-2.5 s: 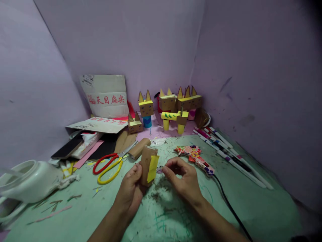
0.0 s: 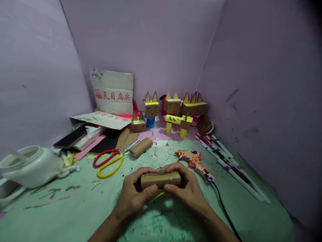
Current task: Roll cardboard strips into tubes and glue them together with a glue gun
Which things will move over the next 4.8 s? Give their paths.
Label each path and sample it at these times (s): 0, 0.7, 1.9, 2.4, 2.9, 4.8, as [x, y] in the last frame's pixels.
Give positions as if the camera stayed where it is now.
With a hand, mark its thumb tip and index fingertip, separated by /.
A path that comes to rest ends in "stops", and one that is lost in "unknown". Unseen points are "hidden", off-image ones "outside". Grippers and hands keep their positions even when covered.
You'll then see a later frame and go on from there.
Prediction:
brown cardboard tube: [160, 179] [162, 173] [168, 165] [167, 166] [162, 171] [151, 166]
yellow paper piece: [158, 196] [160, 188] [166, 176] [159, 183] [97, 210] [97, 210]
left hand: [158, 185]/[156, 174] [147, 170]/[147, 163] [159, 183]/[156, 182] [161, 188]/[159, 192] [118, 180]/[121, 156] [149, 166]/[145, 162]
right hand: [165, 187]/[167, 174] [166, 181]/[168, 167] [175, 167]/[175, 159] [174, 169]/[173, 160] [166, 179]/[169, 164] [188, 168]/[201, 177]

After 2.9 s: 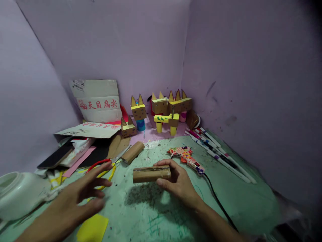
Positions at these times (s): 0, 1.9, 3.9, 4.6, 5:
brown cardboard tube: [152, 174] [142, 171] [137, 177] stops
colorful patterned glue gun: [186, 157] [182, 159] hidden [169, 167] [167, 169]
left hand: [107, 193]/[110, 166] [139, 171]/[137, 167] [141, 179]/[142, 171] stops
right hand: [156, 182]/[158, 166] [179, 165]/[192, 172] unknown

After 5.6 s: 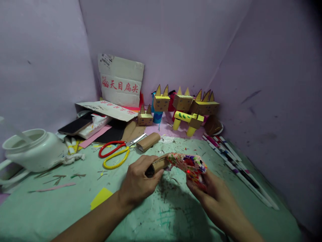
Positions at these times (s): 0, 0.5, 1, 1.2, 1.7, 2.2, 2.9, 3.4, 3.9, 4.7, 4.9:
brown cardboard tube: [157, 166] [157, 165] [157, 165] [157, 165] [157, 164] [163, 166] [161, 172] [173, 153] [181, 149] [173, 170] [173, 181]
yellow paper piece: [101, 199] [101, 199] [101, 199] [101, 199] [101, 199] [101, 199] [101, 199] [101, 199] [130, 199] [170, 199] [170, 199]
colorful patterned glue gun: [190, 166] [191, 165] [189, 167] [190, 167] [191, 164] [195, 150] [199, 157] stops
right hand: [188, 181]/[184, 175] [189, 179]/[186, 175] [187, 182]/[183, 173] [188, 182]/[184, 176] [190, 178]/[186, 171] [196, 155]/[200, 163] [172, 174]/[170, 161] [184, 159]/[188, 149] [192, 157]/[197, 147] [188, 182]/[190, 174] [189, 193]/[190, 189]

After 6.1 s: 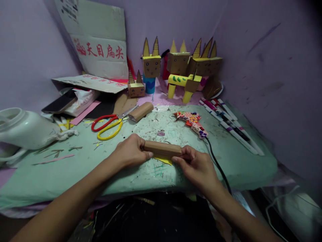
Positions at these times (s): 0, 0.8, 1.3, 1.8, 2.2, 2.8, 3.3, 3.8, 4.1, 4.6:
brown cardboard tube: [163, 150] [163, 151] [163, 148] [158, 130] [151, 117] [142, 118] [137, 113] [147, 121] [154, 125] [163, 115]
yellow paper piece: [164, 161] [164, 161] [164, 161] [161, 136] [161, 124] [164, 122] [141, 146] [132, 146] [144, 156] [151, 144]
left hand: [150, 156]/[149, 159] [151, 154]/[149, 156] [151, 154]/[148, 157] [151, 130]/[139, 136] [149, 125]/[138, 137] [132, 126]/[125, 134] [130, 122]/[122, 131] [137, 127]/[141, 129] [140, 130]/[132, 140] [148, 128]/[147, 135]
right hand: [175, 158]/[177, 160] [175, 156]/[177, 157] [174, 156]/[177, 155] [186, 128]/[184, 129] [160, 124]/[163, 133] [169, 120]/[172, 130] [156, 172]/[155, 164] [167, 121]/[167, 121] [176, 106]/[170, 116] [179, 106]/[178, 116]

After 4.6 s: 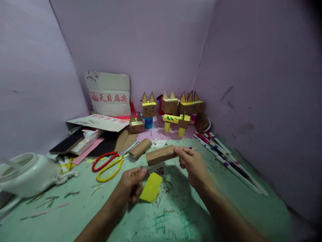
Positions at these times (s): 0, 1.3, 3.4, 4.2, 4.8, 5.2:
brown cardboard tube: [161, 155] [168, 147] [161, 156] [163, 154] stops
yellow paper piece: [151, 188] [116, 208] hidden hidden hidden hidden
left hand: [148, 168]/[148, 176] [133, 188]/[131, 182] [150, 155]/[149, 156] [154, 151]/[155, 159] [153, 150]/[155, 158] [150, 146]/[152, 160]
right hand: [175, 148]/[175, 156] [183, 142]/[180, 148] [171, 195]/[167, 185] [185, 141]/[183, 143] [180, 147]/[179, 148] [175, 158]/[173, 148]

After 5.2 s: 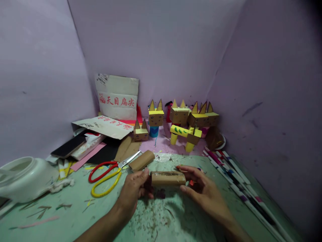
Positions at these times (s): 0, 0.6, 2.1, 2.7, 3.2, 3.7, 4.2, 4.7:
brown cardboard tube: [168, 179] [175, 178] [163, 203] [166, 182] [169, 178] [167, 185] [167, 183] [136, 151]
brown cardboard tube: [142, 161] [142, 161] [142, 161] [142, 161] [145, 156] [148, 191] [145, 187] [134, 172]
left hand: [152, 168]/[153, 182] [153, 171]/[155, 174] [164, 184]/[170, 194] [145, 172]/[147, 166] [145, 165]/[145, 149] [153, 210]/[156, 180] [151, 204]/[154, 181] [132, 184]/[133, 159]
right hand: [180, 185]/[178, 169] [187, 177]/[187, 164] [175, 187]/[172, 170] [165, 189]/[162, 174] [165, 190]/[165, 177] [163, 202]/[161, 180] [164, 194]/[161, 172] [155, 157]/[153, 151]

